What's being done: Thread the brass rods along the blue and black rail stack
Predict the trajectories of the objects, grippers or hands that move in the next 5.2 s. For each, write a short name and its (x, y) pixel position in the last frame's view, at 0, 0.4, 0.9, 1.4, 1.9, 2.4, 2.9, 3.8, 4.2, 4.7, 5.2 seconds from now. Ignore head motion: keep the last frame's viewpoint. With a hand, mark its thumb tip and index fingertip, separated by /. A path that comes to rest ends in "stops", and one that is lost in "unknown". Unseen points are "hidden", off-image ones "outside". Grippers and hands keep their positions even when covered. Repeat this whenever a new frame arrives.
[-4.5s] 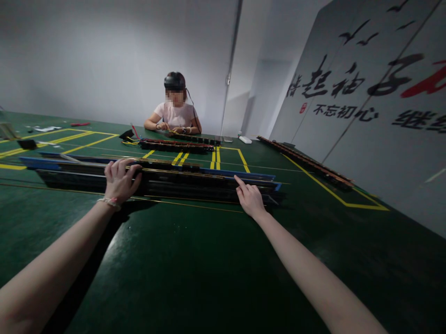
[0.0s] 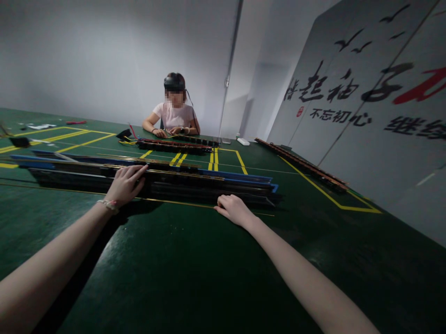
bunch of thin brass rods: (159, 170) (160, 170) (161, 171) (161, 171) (163, 171) (160, 180) (160, 180) (160, 179) (163, 169) stops
left hand: (144, 179)/(148, 166) (145, 181)/(147, 165) (146, 182)/(148, 166) (149, 186)/(148, 165) (143, 184)/(147, 168) (74, 173)/(35, 168) (70, 172)/(45, 165) (75, 171)/(50, 169) (108, 168)/(92, 155) (200, 183)/(198, 162) (224, 186)/(229, 171)
right hand: (216, 208)/(220, 208) (218, 207)/(218, 208) (219, 207)/(217, 207) (218, 206)/(217, 205) (221, 199)/(218, 197) (254, 184)/(253, 177) (262, 185)/(266, 176) (260, 185)/(263, 177) (252, 185)/(255, 175) (255, 185)/(258, 175) (254, 186)/(256, 178)

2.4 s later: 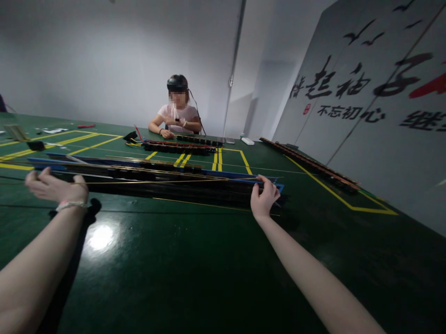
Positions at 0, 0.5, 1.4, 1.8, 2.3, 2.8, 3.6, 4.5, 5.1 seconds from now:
bunch of thin brass rods: (164, 181) (165, 181) (165, 179) (167, 170) stops
left hand: (84, 174)/(49, 169) (81, 173)/(58, 166) (85, 172)/(62, 171) (115, 170)/(101, 157) (204, 184)/(202, 162) (228, 186)/(232, 171) (223, 187)/(228, 175) (223, 187)/(228, 177) (211, 181)/(215, 175)
right hand: (258, 184)/(258, 177) (267, 186)/(271, 176) (265, 186)/(268, 177) (257, 185)/(260, 175) (259, 185)/(263, 175) (258, 186)/(260, 178) (257, 186)/(254, 179) (256, 186)/(254, 180) (248, 186)/(246, 177)

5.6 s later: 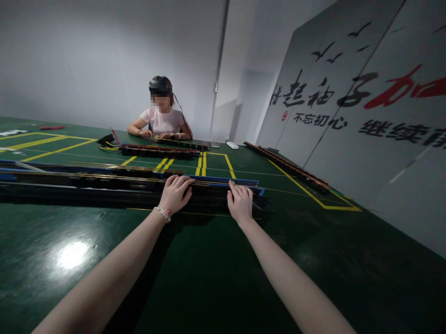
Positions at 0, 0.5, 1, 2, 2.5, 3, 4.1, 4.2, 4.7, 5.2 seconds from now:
left hand: (190, 188)/(196, 181) (192, 188)/(197, 180) (192, 188)/(197, 180) (191, 188)/(196, 180) (192, 190)/(200, 180) (196, 186)/(198, 180) (194, 189)/(197, 179) (193, 188)/(195, 178) (181, 186)/(185, 180) (180, 188)/(185, 178)
right hand: (229, 190)/(228, 181) (229, 191)/(228, 182) (228, 191)/(228, 182) (223, 194)/(221, 181) (226, 192)/(224, 180) (228, 191)/(225, 182) (226, 192)/(224, 182) (225, 192)/(223, 181) (235, 188)/(235, 181) (242, 187)/(241, 186)

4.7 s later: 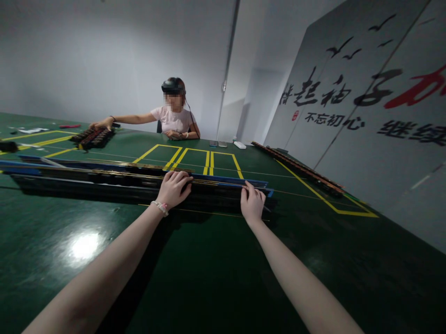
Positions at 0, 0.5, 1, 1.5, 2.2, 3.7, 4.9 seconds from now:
left hand: (191, 184)/(194, 179) (189, 187)/(194, 177) (189, 186)/(195, 177) (189, 186)/(194, 177) (189, 186)/(192, 176) (175, 186)/(182, 176) (156, 181)/(162, 173)
right hand: (244, 189)/(244, 182) (252, 188)/(250, 187) (251, 187)/(250, 187) (250, 188)/(249, 186) (241, 190)/(241, 183) (248, 189)/(246, 184) (236, 191)/(234, 182)

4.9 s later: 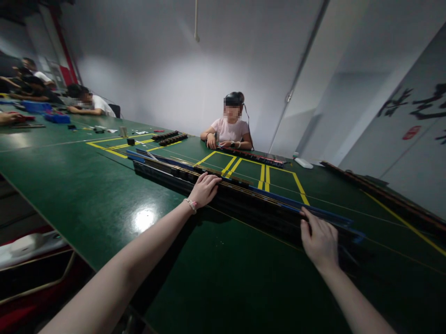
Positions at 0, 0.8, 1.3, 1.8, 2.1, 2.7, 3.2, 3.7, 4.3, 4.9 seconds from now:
left hand: (217, 186)/(222, 180) (193, 175)/(197, 172) (194, 175)/(198, 170) (188, 172)/(192, 170) (184, 170)/(185, 166) (183, 170)/(186, 167) (173, 167)/(174, 162) (213, 187)/(220, 178) (207, 183)/(212, 175) (206, 182)/(211, 174)
right hand: (303, 221)/(300, 209) (305, 221)/(304, 211) (297, 220)/(296, 207) (325, 223)/(320, 217) (310, 221)/(309, 213) (300, 220)/(299, 209) (326, 222)/(320, 218) (298, 219)/(296, 206) stops

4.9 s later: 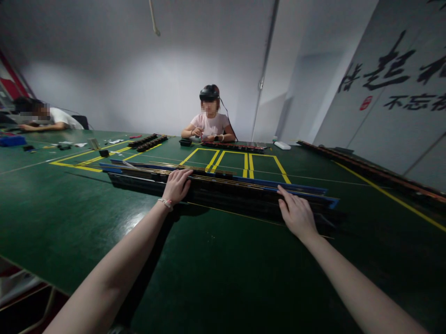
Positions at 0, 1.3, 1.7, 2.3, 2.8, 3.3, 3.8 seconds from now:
left hand: (189, 181)/(193, 172) (183, 178)/(185, 171) (185, 178)/(188, 174) (183, 176)/(189, 174) (156, 165)/(161, 161) (170, 168)/(173, 167) (176, 168)/(178, 170)

